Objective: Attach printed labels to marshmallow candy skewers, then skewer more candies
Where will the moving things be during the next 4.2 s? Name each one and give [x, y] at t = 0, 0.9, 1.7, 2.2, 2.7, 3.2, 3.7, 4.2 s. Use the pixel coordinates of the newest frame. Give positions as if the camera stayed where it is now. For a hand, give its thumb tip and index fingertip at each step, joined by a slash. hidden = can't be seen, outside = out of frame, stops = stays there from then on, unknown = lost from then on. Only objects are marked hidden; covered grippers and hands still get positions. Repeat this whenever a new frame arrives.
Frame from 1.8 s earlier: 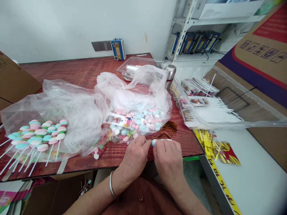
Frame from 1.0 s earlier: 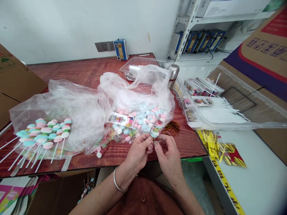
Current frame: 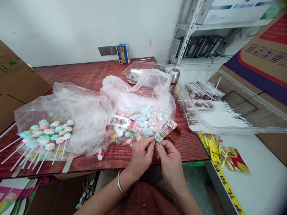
marshmallow skewer in printed wrapper: [165, 131] [156, 144] hidden hidden hidden hidden hidden hidden
printed clear candy wrapper: [123, 122] [123, 122] [121, 124] [122, 122] [132, 122] [137, 134] [136, 134] [75, 156]
left hand: [154, 142]/[160, 139] [151, 159]/[156, 161] [92, 182]/[100, 170] [129, 129]/[134, 133] [131, 120]/[131, 119] [134, 124]/[132, 128] [138, 127]/[137, 128] [71, 146]/[83, 149]
right hand: [157, 142]/[156, 147] [157, 156]/[159, 160] [133, 120]/[132, 122] [133, 118]/[130, 120] [142, 120]/[143, 116] [150, 130]/[153, 143] [149, 136]/[143, 134] unknown

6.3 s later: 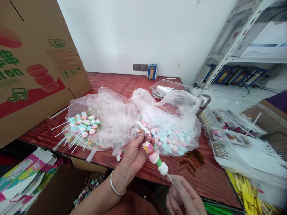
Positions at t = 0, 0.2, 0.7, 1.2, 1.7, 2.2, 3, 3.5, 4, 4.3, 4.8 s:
printed clear candy wrapper: [141, 139] [145, 139] [150, 141] [153, 142] [154, 141] [156, 140] [157, 142] [159, 144] [165, 152] [159, 148] [160, 151]
marshmallow skewer with green and white base: [154, 157] [157, 160] [161, 159] [161, 159] [162, 156] [163, 154] [161, 154] [162, 151] [166, 155] [161, 151] [162, 154]
left hand: [145, 133]/[145, 134] [150, 132]/[149, 132] [156, 133]/[153, 138] [156, 133]/[156, 135] [155, 133]/[159, 136] [156, 134]/[160, 138] [158, 134]/[160, 140] [164, 141]/[160, 136] [166, 142]/[168, 146] [160, 136]/[161, 137] [159, 135]/[161, 139]
right hand: [175, 180]/[164, 181] [171, 180]/[162, 186] [173, 185]/[172, 180] [170, 182]/[163, 189] [173, 176]/[168, 186] [169, 177]/[166, 181] [170, 175]/[167, 179] [173, 167]/[167, 175] [171, 166]/[167, 171] [170, 169]/[167, 172] [169, 168]/[167, 179]

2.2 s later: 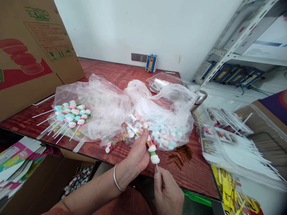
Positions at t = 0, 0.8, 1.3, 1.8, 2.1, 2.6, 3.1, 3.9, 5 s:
printed clear candy wrapper: [147, 134] [148, 136] [150, 138] [154, 146] [149, 142] [150, 145] [154, 145] [158, 139] [149, 136]
marshmallow skewer with green and white base: [152, 148] [151, 148] [152, 145] [155, 149] [151, 145] [151, 148] [154, 147] [159, 141] [150, 139]
left hand: [148, 128]/[152, 132] [149, 128]/[151, 134] [155, 136]/[152, 130] [157, 137]/[158, 140] [151, 130]/[152, 131] [150, 129]/[152, 133] [158, 138]/[159, 142] [162, 149]/[164, 157] [154, 149]/[152, 146]
right hand: [156, 171]/[153, 174] [157, 169]/[154, 171] [161, 161]/[154, 168] [159, 160]/[155, 165] [158, 162]/[155, 165] [157, 162]/[154, 172] [158, 159]/[153, 160] [162, 156]/[159, 161] [179, 163]/[176, 163]

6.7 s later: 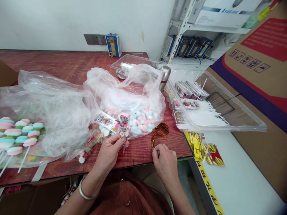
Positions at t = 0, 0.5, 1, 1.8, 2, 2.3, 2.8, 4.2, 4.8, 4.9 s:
printed clear candy wrapper: [124, 126] [132, 131] [139, 136] [147, 136] [144, 132] [143, 132] [146, 131] [138, 148] [45, 214] outside
marshmallow skewer with green and white base: [124, 129] [130, 133] [137, 136] [145, 137] [143, 134] [142, 133] [145, 133] [138, 148] [45, 214] outside
gold twist tie: [153, 143] [158, 151] [164, 140] [137, 145] [135, 141] [135, 141] [137, 141] [146, 150] outside outside
left hand: [126, 138]/[127, 139] [123, 139]/[126, 142] [125, 140]/[129, 143] [133, 141]/[137, 141] [138, 141]/[137, 142] [137, 139]/[138, 141] [136, 141]/[141, 142] [130, 162]/[143, 158] unknown
right hand: [155, 148]/[154, 154] [163, 150]/[163, 157] [160, 147]/[162, 152] [137, 147]/[139, 153] [138, 144]/[139, 148] [136, 145]/[137, 142] [139, 144]/[139, 148] [145, 154]/[146, 156] [109, 130]/[111, 125] [118, 124]/[120, 118]

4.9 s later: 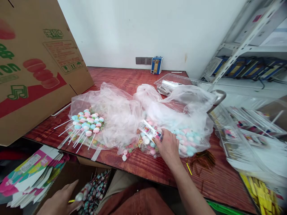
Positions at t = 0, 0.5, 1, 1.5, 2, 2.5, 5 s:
printed clear candy wrapper: [150, 131] [158, 132] [172, 140] [172, 147] [171, 147] [77, 183] [144, 144]
left hand: [89, 194]/[89, 183] [161, 135]/[167, 134] [172, 136]/[167, 137] [169, 137]/[165, 137] [172, 140]/[170, 141] [73, 164]/[80, 165] [141, 134]/[140, 136]
right hand: [158, 135]/[161, 130] [169, 131]/[165, 134] [183, 143]/[184, 152] [187, 152]/[187, 164] [182, 160]/[181, 153] [115, 141]/[116, 141] unknown

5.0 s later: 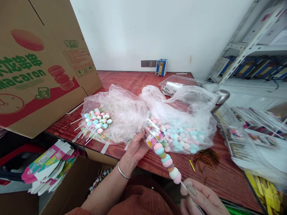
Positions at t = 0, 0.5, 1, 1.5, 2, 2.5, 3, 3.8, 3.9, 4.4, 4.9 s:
printed clear candy wrapper: [148, 138] [151, 135] [155, 134] [160, 138] [169, 146] [174, 149] [180, 154] [171, 138] [168, 138] [171, 140] [186, 155]
marshmallow skewer with pink base: hidden hidden [172, 159] [171, 155] [170, 149] [173, 149] [179, 154] [169, 141] [165, 140] [168, 142] [183, 154]
gold twist tie: [192, 165] [192, 165] [192, 165] [192, 165] [192, 165] [192, 165] [192, 165] [192, 165] [192, 165] [196, 160] [186, 155]
left hand: [145, 129]/[145, 131] [152, 128]/[152, 129] [158, 128]/[158, 130] [167, 132]/[166, 135] [176, 139]/[176, 142] [184, 151]/[189, 160] [186, 157]/[188, 159] [174, 152]/[172, 151] [169, 148]/[168, 148] [164, 146]/[164, 151] [166, 154]/[176, 154]

